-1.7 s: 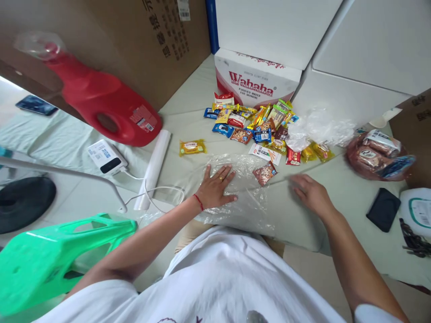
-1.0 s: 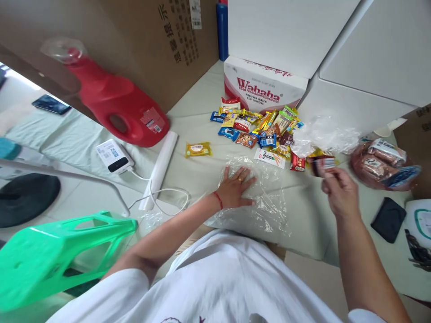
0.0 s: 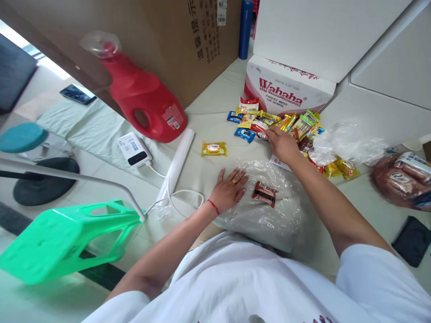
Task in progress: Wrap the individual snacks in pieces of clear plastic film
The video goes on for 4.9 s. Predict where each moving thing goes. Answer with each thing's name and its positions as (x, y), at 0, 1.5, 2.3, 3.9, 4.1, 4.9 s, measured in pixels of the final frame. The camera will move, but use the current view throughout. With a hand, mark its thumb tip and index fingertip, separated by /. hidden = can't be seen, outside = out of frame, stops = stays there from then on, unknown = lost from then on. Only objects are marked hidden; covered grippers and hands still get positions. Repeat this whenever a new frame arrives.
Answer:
clear plastic film piece: (265, 201) (264, 202) (261, 187) (261, 196) (264, 196) (277, 204)
red-brown snack packet: (265, 194) (265, 194) (265, 194) (252, 195) (256, 196) (272, 201)
red-brown snack packet: (264, 135) (263, 195) (263, 195) (253, 194) (256, 194) (273, 199)
left hand: (244, 190)/(249, 178) (237, 235)/(241, 226) (223, 174)/(222, 169) (242, 193)/(236, 194) (253, 192)/(255, 198) (265, 197)/(270, 186)
right hand: (269, 140)/(265, 133) (284, 241)/(279, 232) (294, 189)/(293, 187) (260, 205)/(249, 203) (262, 208)/(249, 205) (283, 200)/(280, 200)

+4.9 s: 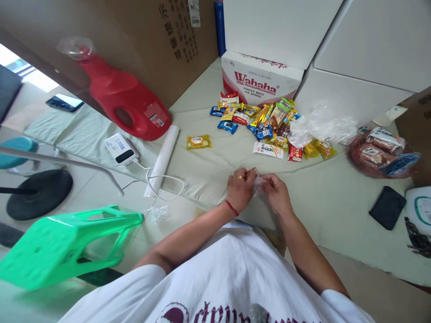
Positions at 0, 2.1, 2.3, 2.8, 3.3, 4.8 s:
clear plastic film piece: (257, 184) hidden (409, 146) stops
red-brown snack packet: (254, 182) hidden (409, 147) stops
red-brown snack packet: (254, 180) hidden (409, 145) stops
clear plastic film piece: hidden hidden hidden (313, 124) (257, 180) (256, 193)
left hand: (249, 181)/(252, 170) (235, 188)/(239, 190) (234, 189)/(238, 192) (234, 188)/(236, 190) (251, 179)/(249, 183) (247, 178)/(244, 179)

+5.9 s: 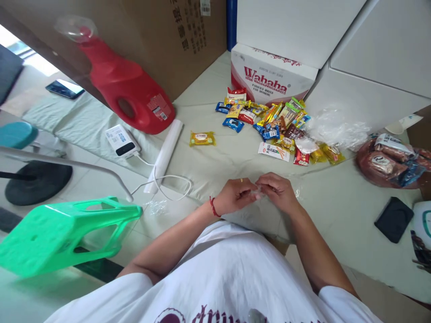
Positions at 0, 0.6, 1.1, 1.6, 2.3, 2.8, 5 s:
clear plastic film piece: (258, 192) (263, 176) (262, 190) (270, 189) (256, 191) (268, 188) (261, 186)
left hand: (257, 189)/(254, 194) (240, 163)/(235, 166) (224, 171)/(224, 174) unknown
right hand: (263, 185)/(257, 183) (287, 196)/(282, 196) (297, 198)/(301, 184) (297, 199)/(292, 204) (280, 168)/(281, 171) (265, 151)/(264, 150) (296, 132)/(296, 130)

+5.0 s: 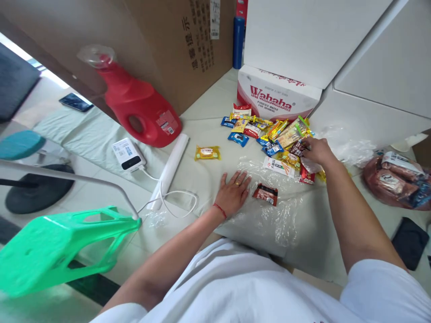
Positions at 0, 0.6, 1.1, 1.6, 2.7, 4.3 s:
clear plastic film piece: (271, 201) (271, 201) (271, 201) (271, 201) (262, 183) (259, 192)
blue snack packet: (238, 138) (236, 136) (272, 189) (267, 193) (267, 193) (261, 192)
left hand: (248, 190)/(252, 179) (248, 191)/(251, 180) (247, 191)/(251, 180) (248, 191)/(252, 180) (234, 158)/(233, 153) (238, 174)/(236, 180)
right hand: (300, 147)/(300, 146) (236, 141)/(238, 135) (274, 183)/(269, 186) (263, 200)/(263, 186) (298, 190)/(298, 190) (268, 203)/(256, 195)

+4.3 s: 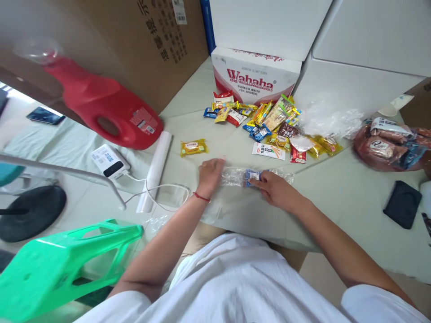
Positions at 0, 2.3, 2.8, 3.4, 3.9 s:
clear plastic film piece: (251, 178) (427, 175) (411, 150) stops
blue snack packet: (253, 178) hidden (406, 148) stops
clear plastic film piece: (302, 143) (302, 143) (301, 142) (266, 193) (264, 193)
left hand: (227, 164)/(227, 170) (226, 195)/(233, 194) (225, 195)/(232, 196) (265, 193)/(260, 194) (263, 191)/(259, 193)
right hand: (262, 188)/(248, 182) (416, 151)/(415, 148) (307, 144)/(306, 141) (268, 194)/(265, 195) (267, 193)/(264, 194)

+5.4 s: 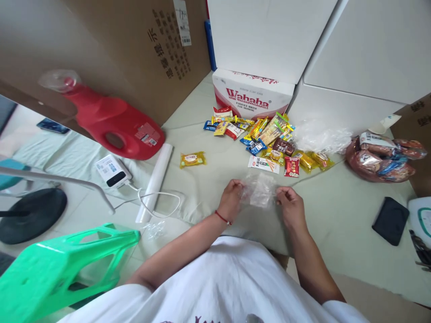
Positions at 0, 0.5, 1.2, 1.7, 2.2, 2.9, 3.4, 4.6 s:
clear plastic film piece: (259, 191) (258, 184) (251, 196) (259, 191) (243, 179) (259, 189) (250, 198) (276, 196)
left hand: (244, 184)/(242, 186) (239, 174)/(235, 176) (233, 180)/(231, 182) (234, 174)/(236, 175) (215, 168)/(214, 175) (248, 190)/(245, 194) (226, 176)/(222, 178) (297, 251)/(285, 228)
right hand: (277, 190)/(276, 191) (307, 189)/(306, 192) (278, 194)/(281, 197) (291, 176)/(287, 184) (258, 195)/(254, 194) (261, 193)/(261, 194) (283, 192)/(285, 197) unknown

